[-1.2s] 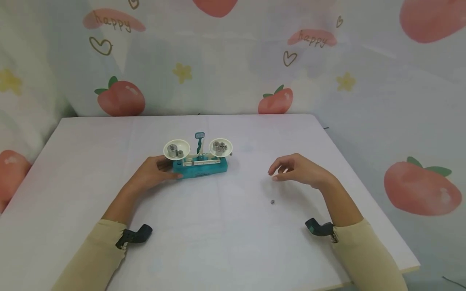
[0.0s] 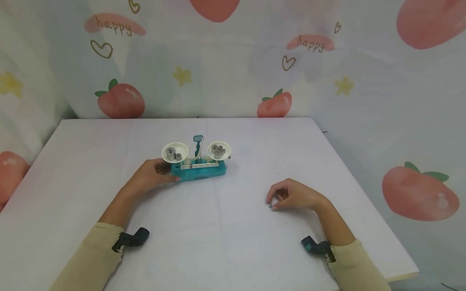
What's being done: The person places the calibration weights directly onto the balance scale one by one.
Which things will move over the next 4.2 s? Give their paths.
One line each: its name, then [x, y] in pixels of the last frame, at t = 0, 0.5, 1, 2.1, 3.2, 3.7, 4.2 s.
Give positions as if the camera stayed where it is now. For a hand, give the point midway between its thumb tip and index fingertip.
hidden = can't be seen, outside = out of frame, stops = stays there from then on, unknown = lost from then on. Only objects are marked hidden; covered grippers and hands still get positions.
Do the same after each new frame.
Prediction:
small metal calibration weight: [270, 206] [270, 205] [268, 191] [240, 157] [224, 151] stops
right hand: [279, 206] [277, 205] [276, 193] [246, 159] [233, 152] stops

